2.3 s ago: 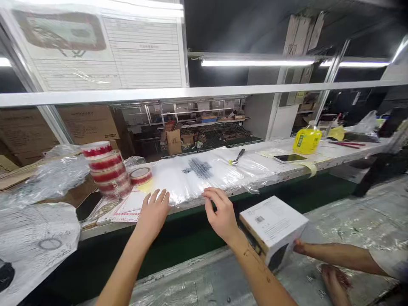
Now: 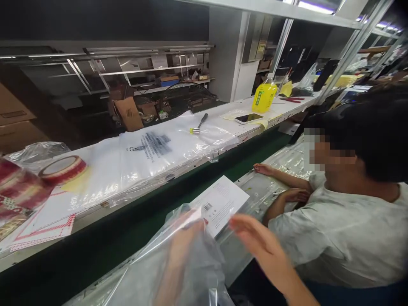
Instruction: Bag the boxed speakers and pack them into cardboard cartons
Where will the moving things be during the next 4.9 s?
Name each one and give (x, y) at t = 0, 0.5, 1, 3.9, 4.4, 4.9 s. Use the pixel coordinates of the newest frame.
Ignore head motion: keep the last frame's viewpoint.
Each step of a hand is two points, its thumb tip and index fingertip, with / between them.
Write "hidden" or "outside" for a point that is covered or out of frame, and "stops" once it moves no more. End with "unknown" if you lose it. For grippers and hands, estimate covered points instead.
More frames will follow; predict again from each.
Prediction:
clear plastic bag: (175, 263) (187, 263) (214, 287) hidden hidden (167, 252)
white boxed speaker: (218, 207) (218, 207) (218, 207) hidden hidden (174, 257)
left hand: (203, 219)/(200, 218) (215, 231)/(216, 230) unknown
right hand: (235, 237)/(227, 228) (227, 224)/(221, 221) (248, 224)/(239, 229) unknown

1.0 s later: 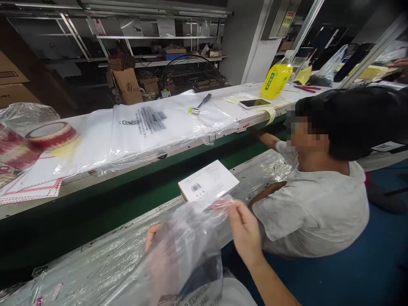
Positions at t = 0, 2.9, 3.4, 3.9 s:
clear plastic bag: (185, 255) hidden hidden (147, 223)
white boxed speaker: (208, 189) hidden hidden (158, 229)

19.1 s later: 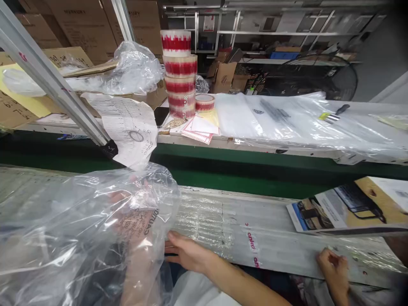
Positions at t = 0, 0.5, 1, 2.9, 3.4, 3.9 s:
clear plastic bag: hidden (129, 240) (210, 216) hidden (280, 235) (287, 205)
white boxed speaker: (354, 207) (354, 207) (354, 207) hidden (283, 224) (300, 197)
right hand: (171, 233)/(166, 237) (229, 194)/(228, 198) (250, 202)/(240, 207) unknown

